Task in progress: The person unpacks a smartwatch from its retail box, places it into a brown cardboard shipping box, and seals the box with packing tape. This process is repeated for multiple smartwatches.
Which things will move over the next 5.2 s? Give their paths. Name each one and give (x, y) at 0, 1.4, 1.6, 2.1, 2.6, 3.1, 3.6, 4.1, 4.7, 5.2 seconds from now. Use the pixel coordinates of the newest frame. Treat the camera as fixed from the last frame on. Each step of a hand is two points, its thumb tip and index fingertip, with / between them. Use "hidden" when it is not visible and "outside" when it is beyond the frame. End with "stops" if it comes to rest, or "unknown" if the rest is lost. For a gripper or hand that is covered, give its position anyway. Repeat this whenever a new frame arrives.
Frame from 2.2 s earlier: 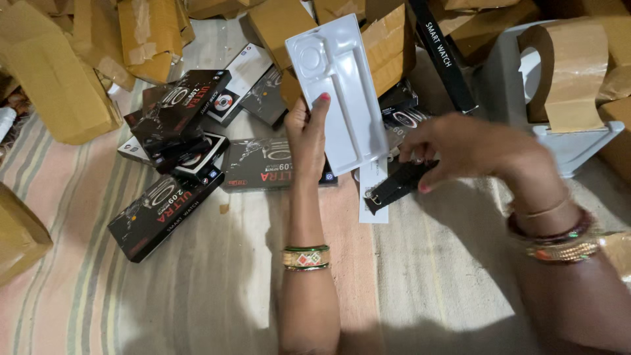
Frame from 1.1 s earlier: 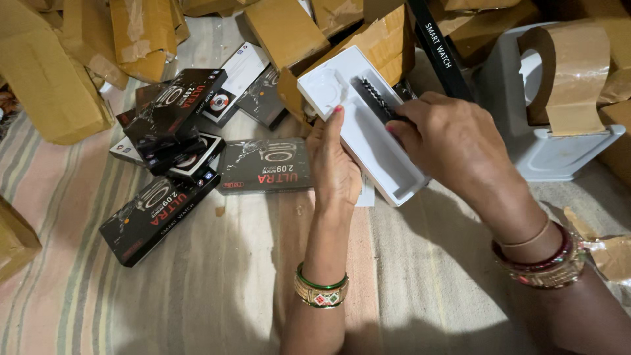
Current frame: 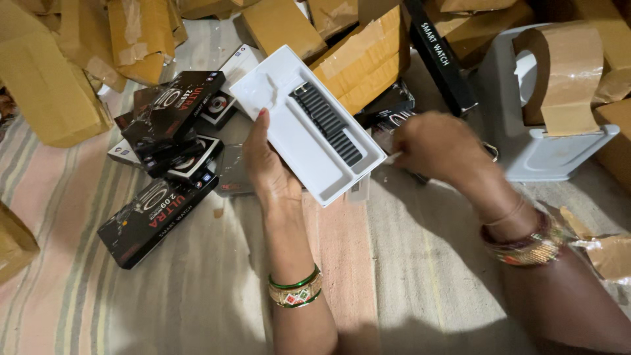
white watch box tray: (309, 125) (319, 113) (320, 113) (339, 116) (391, 138) (405, 149) (415, 156) (424, 155) (398, 141) (308, 121)
black watch strap: (326, 123) (348, 115) (350, 116) (365, 121) (412, 156) (425, 167) (434, 174) (458, 189) (422, 158) (339, 130)
white charging cable: (392, 158) (326, 147) (327, 146) (339, 150) (373, 171) (385, 180) (401, 185) (423, 183) (390, 173) (316, 151)
smartwatch body: (489, 152) (458, 163) (458, 170) (452, 40) (448, 48) (427, 84) (425, 81) (399, 96) (365, 93) (270, 84)
left hand: (263, 109)/(274, 99) (267, 109)/(284, 91) (268, 109)/(285, 92) (288, 105)/(300, 91) (349, 111)/(363, 101) (369, 112)/(382, 116) (378, 117)/(393, 120) (386, 122)/(402, 122) (350, 109)/(363, 103) (257, 111)/(270, 95)
right hand: (399, 158)/(401, 153) (459, 172)/(466, 146) (464, 171)/(465, 160) (472, 53)/(456, 40) (460, 60)/(463, 43) (439, 75)/(433, 64) (437, 83)/(444, 57) (418, 95)/(429, 96) (419, 91)/(421, 83) (363, 182)/(377, 139)

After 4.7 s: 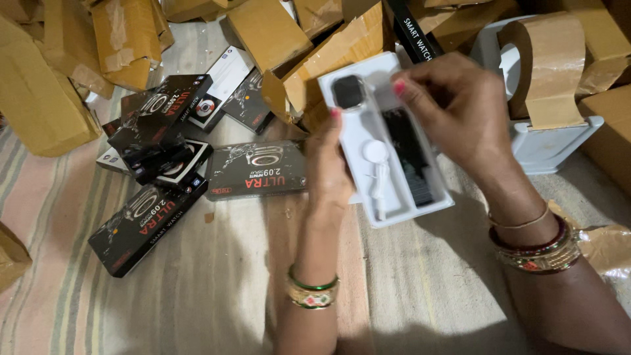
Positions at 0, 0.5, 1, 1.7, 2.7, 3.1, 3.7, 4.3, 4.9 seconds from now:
white watch box tray: (385, 140) (295, 122) (311, 128) (341, 135) (369, 137) (354, 142) hidden hidden hidden
black watch strap: (409, 156) (325, 130) (338, 135) (377, 148) (401, 148) hidden hidden hidden hidden
white charging cable: (378, 173) (303, 152) (316, 158) (350, 181) (383, 188) hidden hidden hidden hidden
smartwatch body: (348, 93) (250, 87) (261, 95) (289, 100) (323, 95) (331, 97) hidden hidden hidden
white paper leaflet: (351, 193) (352, 193) (405, 84) (334, 121) (361, 131) (347, 124) hidden hidden hidden
black smartwatch box lid: (412, 35) (412, 35) (412, 35) (412, 35) (416, 52) (382, 130) (380, 148) (391, 139) (449, 68)
left hand: (335, 109)/(349, 103) (242, 113)/(255, 97) (276, 119)/(273, 102) (288, 121)/(294, 107) (323, 113)/(325, 99) (331, 119)/(336, 107) (334, 118)/(352, 107) (352, 113)/(358, 105) (304, 114)/(309, 106)
right hand: (402, 90)/(404, 81) (353, 181)/(365, 138) (418, 105)/(422, 87) (434, 93)/(435, 90) (440, 83)/(458, 78) (378, 133)/(400, 121) (364, 183)/(372, 103) (401, 124)/(400, 108) (468, 42)/(444, 44)

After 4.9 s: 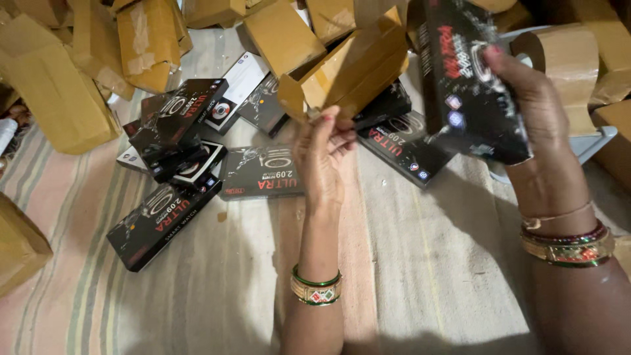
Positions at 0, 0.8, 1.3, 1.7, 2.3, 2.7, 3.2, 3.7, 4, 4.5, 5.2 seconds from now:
black smartwatch box lid: (471, 79) (475, 76) (535, 63) (592, 94) (606, 111) (570, 119) (513, 99) (507, 98) (574, 131) (596, 203) (466, 203)
brown cardboard shipping box: (284, 37) (293, 25) (258, 39) (345, 213) (362, 239) (379, 241) (367, 235) (377, 226) (386, 233) (393, 265) (340, 290)
left hand: (325, 118)/(330, 111) (325, 43)/(315, 51) (246, 117)/(253, 108) (268, 236)/(266, 210) (335, 255)/(354, 198) (348, 222)/(342, 185) (423, 199)/(402, 184) (421, 210)/(398, 182) (422, 216)/(395, 150) (431, 238)/(406, 179) (408, 234)/(391, 175)
right hand: (491, 53)/(466, 54) (492, 58)/(478, 60) (564, 39)/(544, 33) (620, 68)/(611, 30) (630, 77)/(624, 48) (581, 90)/(584, 70) (511, 87)/(544, 87) (485, 106)/(537, 81) (522, 162)/(602, 137) (551, 242)/(626, 232) (444, 244)/(473, 200)

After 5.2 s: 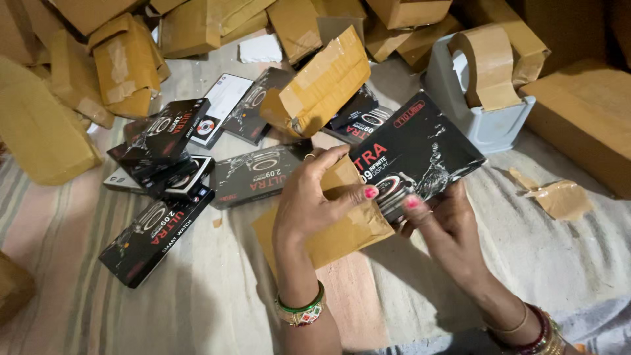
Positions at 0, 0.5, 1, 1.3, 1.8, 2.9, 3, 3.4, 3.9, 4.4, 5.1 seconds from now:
black smartwatch box lid: (414, 156) (370, 187) (394, 190) (402, 203) (402, 203) (402, 203) (403, 200) (437, 223) outside hidden hidden
brown cardboard shipping box: (323, 219) (314, 220) (343, 218) (352, 224) (352, 224) (352, 224) (376, 226) (485, 300) hidden hidden hidden
strip of brown packing tape: hidden hidden hidden hidden hidden (539, 135) (569, 145) outside outside (432, 141) (296, 231)
left hand: (375, 192)/(354, 150) (369, 190)/(357, 147) (383, 186)/(370, 158) (426, 152)/(422, 108) (443, 88)/(484, 34) (401, 175)/(392, 146) (386, 195)/(384, 161) (407, 176)/(415, 158) (506, 237)/(542, 174) (346, 241)/(334, 210) (310, 238)/(308, 212)
right hand: (407, 198)/(422, 158) (383, 223)/(381, 189) (521, 171)/(526, 152) (512, 118)/(532, 107) (490, 79)/(494, 87) (536, 151)/(531, 154) (558, 156)/(549, 157) outside (535, 285)/(614, 174) (391, 219)/(428, 130) (319, 247)/(318, 208)

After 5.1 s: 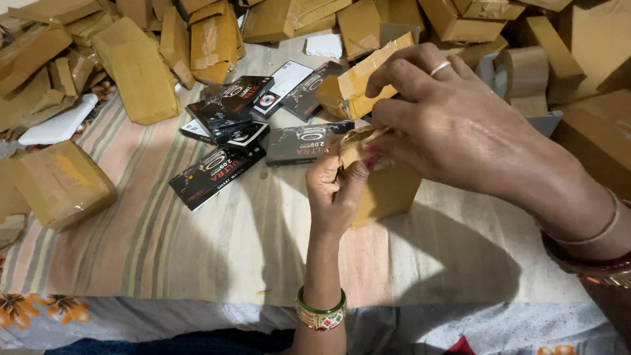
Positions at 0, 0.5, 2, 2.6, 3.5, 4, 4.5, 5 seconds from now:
black smartwatch box lid: hidden hidden hidden hidden hidden hidden (425, 149) (434, 165)
brown cardboard shipping box: (380, 179) (420, 162) (435, 167) (471, 160) (469, 155) (469, 154) (478, 172) (469, 169)
strip of brown packing tape: (367, 136) (387, 131) hidden (396, 162) (401, 149) hidden hidden hidden
left hand: (368, 159)/(369, 142) (387, 152)/(379, 136) (340, 137)/(353, 156) (374, 150)/(371, 151) (361, 148)/(357, 120) (421, 188)/(359, 124) (389, 140)/(380, 126) (389, 141)/(377, 129)
right hand: (380, 150)/(386, 121) (397, 144)/(413, 91) (373, 152)/(368, 122) (405, 142)/(408, 136) (439, 119)/(428, 120) (449, 135)/(433, 119) (420, 146)/(424, 105) (412, 141)/(412, 126)

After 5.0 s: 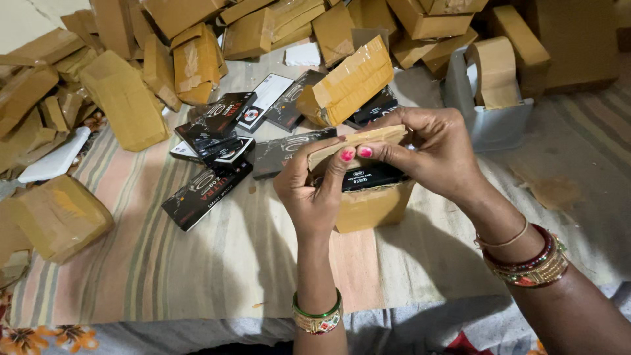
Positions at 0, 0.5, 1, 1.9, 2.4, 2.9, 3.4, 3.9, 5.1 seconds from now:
brown cardboard shipping box: (367, 187) (365, 187) (359, 186) (361, 188) (368, 192) (373, 194) (367, 195) (370, 200) (346, 198)
left hand: (346, 152)/(335, 142) (330, 140)/(329, 138) (295, 155)/(322, 124) (347, 171)/(316, 132) (356, 160)/(340, 137) (364, 147)/(361, 131) (348, 148)/(341, 134) (352, 148)/(348, 146) (391, 237)/(385, 182)
right hand: (371, 148)/(370, 134) (362, 137)/(363, 136) (385, 161)/(359, 143) (377, 162)/(364, 128) (373, 157)/(363, 139) (377, 151)/(373, 137) (377, 146)/(369, 131) (372, 150)/(375, 141) (528, 101)/(543, 91)

